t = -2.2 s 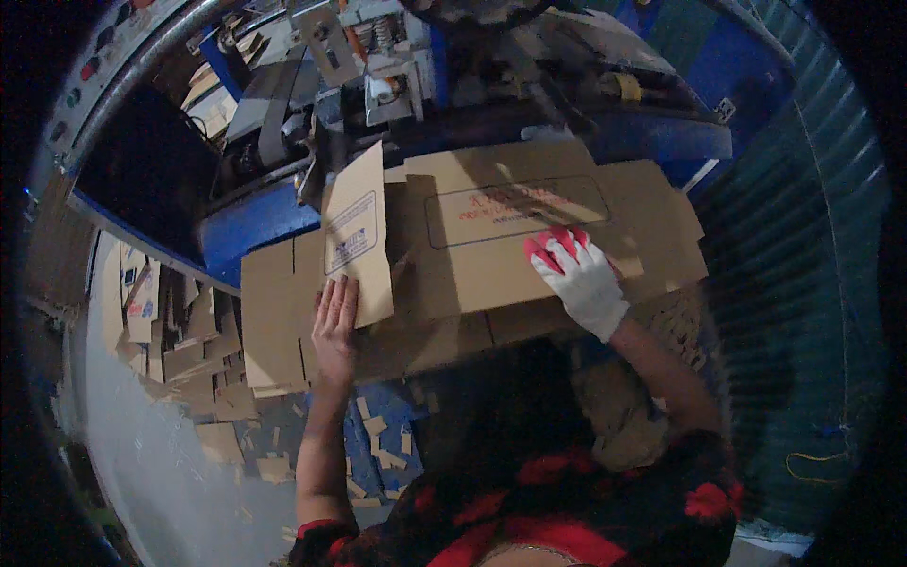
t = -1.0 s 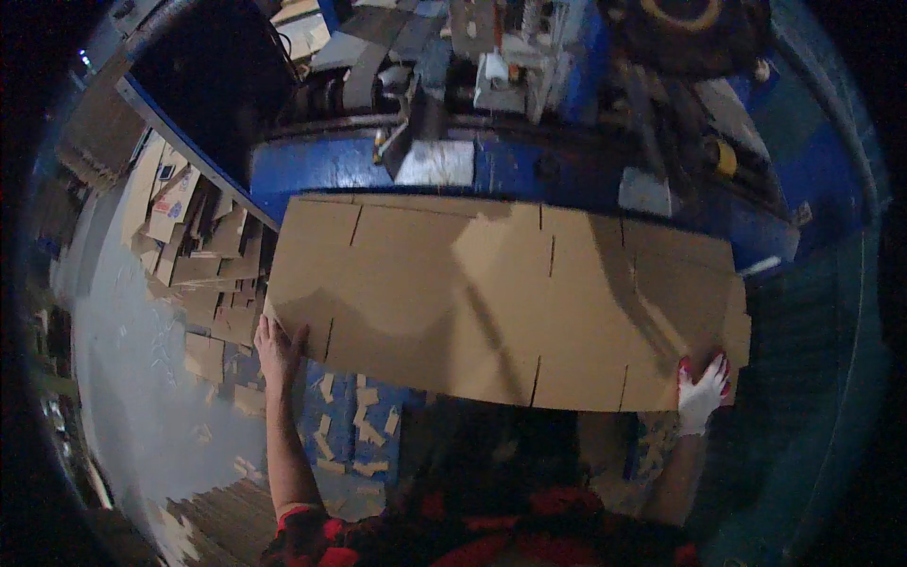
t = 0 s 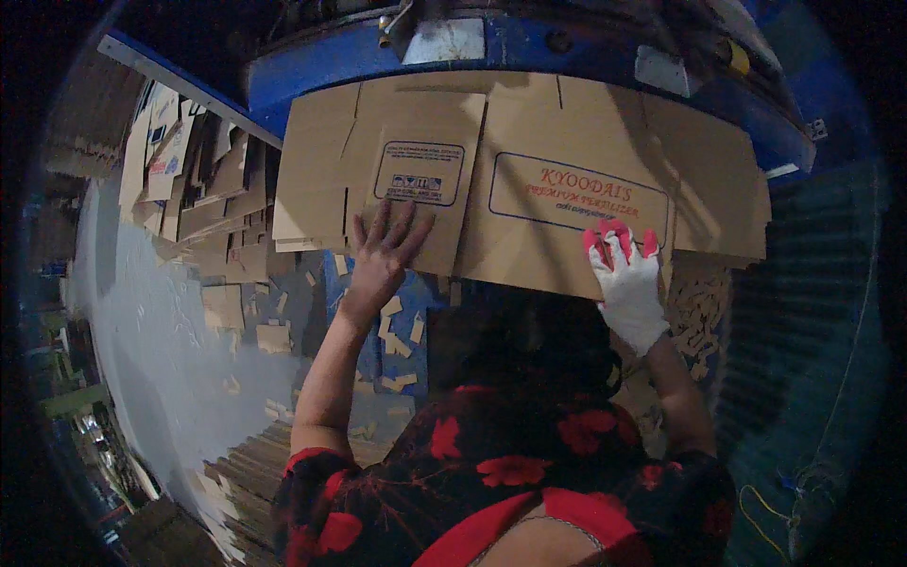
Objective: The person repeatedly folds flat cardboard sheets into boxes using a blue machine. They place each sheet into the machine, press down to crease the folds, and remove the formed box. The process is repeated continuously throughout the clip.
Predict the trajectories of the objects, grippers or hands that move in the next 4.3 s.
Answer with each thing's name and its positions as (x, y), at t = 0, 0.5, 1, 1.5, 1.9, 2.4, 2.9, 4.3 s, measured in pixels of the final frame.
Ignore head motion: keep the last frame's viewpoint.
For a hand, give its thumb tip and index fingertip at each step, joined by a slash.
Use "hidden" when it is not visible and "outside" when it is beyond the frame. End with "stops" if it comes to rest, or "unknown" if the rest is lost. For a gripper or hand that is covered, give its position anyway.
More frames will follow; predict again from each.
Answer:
printed brown cardboard box blank: (507, 191) (542, 165) (572, 74) outside hidden hidden hidden hidden
printed brown cardboard box blank: (315, 170) (315, 170) (315, 170) (315, 170) (545, 179) (551, 181) (580, 184) (526, 196)
left hand: (405, 243)/(426, 214) (409, 216)/(424, 181) (432, 110)/(446, 79) (418, 63)/(422, 43) (301, 191)/(272, 184) (274, 212)/(270, 215) (255, 230)/(245, 206) (433, 265)/(445, 228)
right hand: (597, 298)/(597, 242) (637, 245)/(624, 215) (647, 140)/(628, 106) (648, 96)/(644, 75) (749, 187)/(755, 197) (751, 260)/(755, 260) (799, 277)/(799, 263) (619, 305)/(614, 252)

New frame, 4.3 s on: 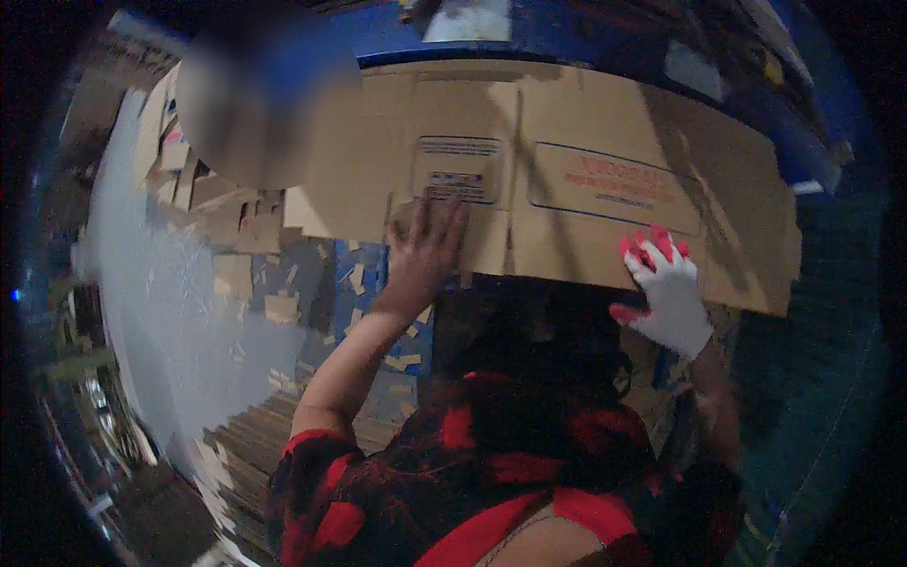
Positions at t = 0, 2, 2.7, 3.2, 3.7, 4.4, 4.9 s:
printed brown cardboard box blank: (546, 184) (549, 194) (565, 182) (567, 182) (579, 113) outside hidden
printed brown cardboard box blank: (354, 177) (354, 177) (354, 177) (354, 177) (354, 177) (354, 177) (559, 184)
left hand: (446, 246)/(460, 210) (473, 278)/(482, 216) (407, 178)/(440, 125) (403, 171)/(439, 122) (455, 133)/(476, 84) (501, 7)/outside (325, 221)/(299, 224)
right hand: (631, 305)/(631, 251) (648, 282)/(640, 261) (664, 294)/(662, 253) (666, 303)/(671, 261) (688, 214)/(683, 185) (691, 56)/(676, 25) (753, 309)/(784, 340)

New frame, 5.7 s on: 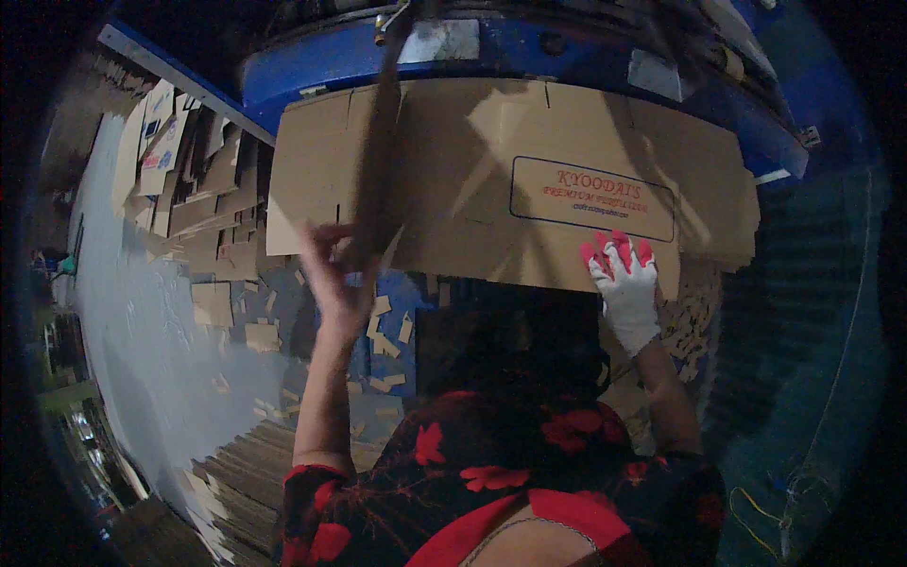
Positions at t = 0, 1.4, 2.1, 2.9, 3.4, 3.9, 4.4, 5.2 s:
printed brown cardboard box blank: (510, 191) (556, 156) (508, 12) hidden hidden hidden hidden hidden
printed brown cardboard box blank: (309, 177) (309, 177) (309, 177) (309, 177) (309, 177) (309, 177) (309, 177) (462, 210)
left hand: (368, 259)/(326, 215) (434, 152)/(436, 119) (470, 55)/(466, 41) unknown
right hand: (614, 277)/(603, 248) (625, 193)/(609, 167) (640, 75)/(633, 61) (504, 249)/(520, 204) (495, 250)/(509, 210) unknown

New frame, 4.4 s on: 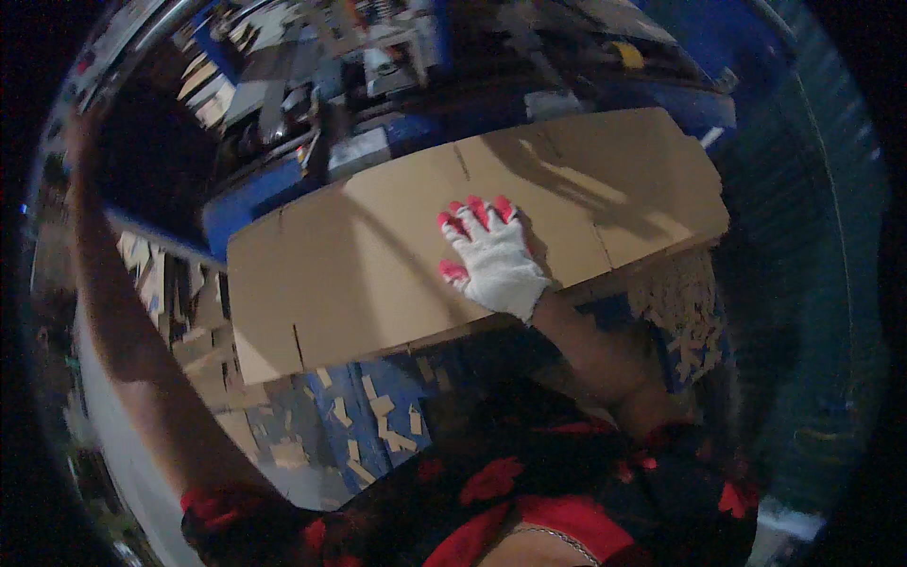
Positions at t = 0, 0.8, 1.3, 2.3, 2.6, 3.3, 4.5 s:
printed brown cardboard box blank: (482, 238) (431, 222) (436, 217) (513, 239) (487, 222) (466, 202) (485, 227)
left hand: (110, 111)/(99, 99) (303, 311)/(254, 315) (276, 327)/(238, 342) (297, 336)/(274, 316) (270, 327)/(260, 314) (128, 75)/(105, 66) (266, 341)/(257, 350)
right hand: (445, 268)/(447, 218) (521, 251)/(511, 210) (641, 241)/(658, 208) (729, 259)/(746, 243) (712, 244)/(710, 231) (680, 224)/(680, 217) (695, 217)/(706, 204)

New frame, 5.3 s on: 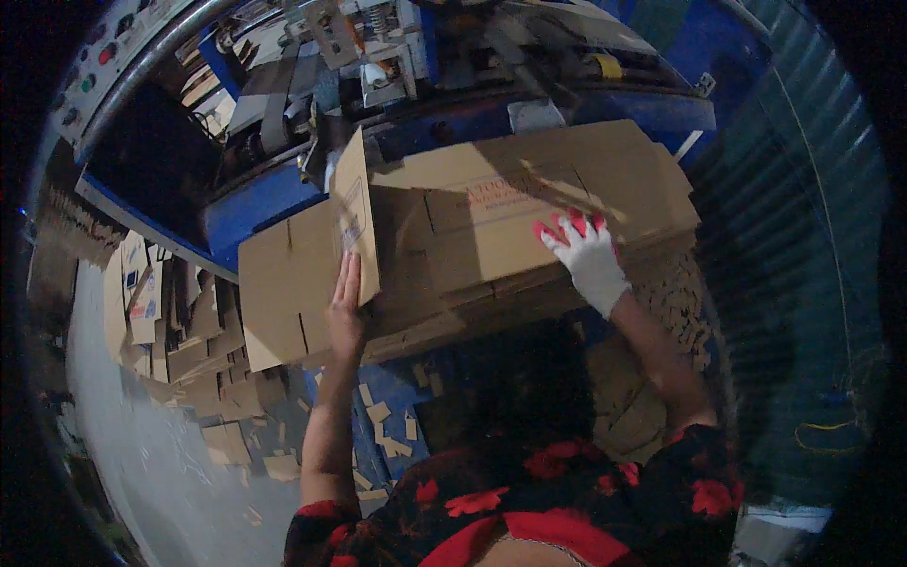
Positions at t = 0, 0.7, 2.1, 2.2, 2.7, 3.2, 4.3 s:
printed brown cardboard box blank: (475, 220) (432, 88) hidden hidden hidden hidden hidden
printed brown cardboard box blank: (475, 305) (475, 305) (480, 263) (484, 262) (497, 274) (502, 245) (469, 220)
left hand: (354, 293)/(353, 253) (354, 143)/(348, 114) (232, 366)/(225, 358) (240, 367)/(242, 352) (260, 366)/(259, 352) (278, 356)/(270, 338) (343, 285)/(341, 238)
right hand: (570, 252)/(540, 227) (518, 105)/(504, 91) (681, 261)/(708, 263) (665, 269)/(693, 268) (686, 281)/(712, 272) (688, 251)/(739, 245) (573, 284)/(553, 257)

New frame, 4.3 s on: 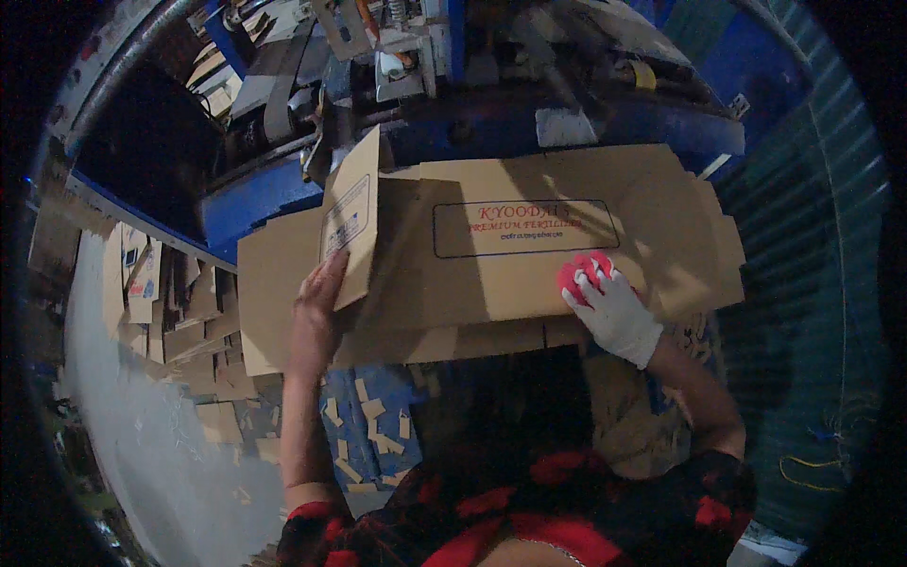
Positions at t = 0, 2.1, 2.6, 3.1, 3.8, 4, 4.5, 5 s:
printed brown cardboard box blank: (475, 340) (475, 340) (458, 276) (433, 274) (452, 287) (471, 205) (450, 89) hidden
left hand: (343, 301)/(342, 252) (357, 207)/(346, 201) (286, 361)/(260, 367) (310, 333)/(272, 332) (308, 363)/(291, 343) (363, 276)/(366, 244) (375, 130)/(370, 103) (328, 229)/(318, 207)
right hand: (584, 315)/(567, 287) (593, 172)/(595, 133) (702, 304)/(739, 306) (579, 337)/(599, 307) (597, 330)/(578, 315) (575, 256)/(556, 240) (539, 119)/(515, 100) (599, 173)/(609, 141)

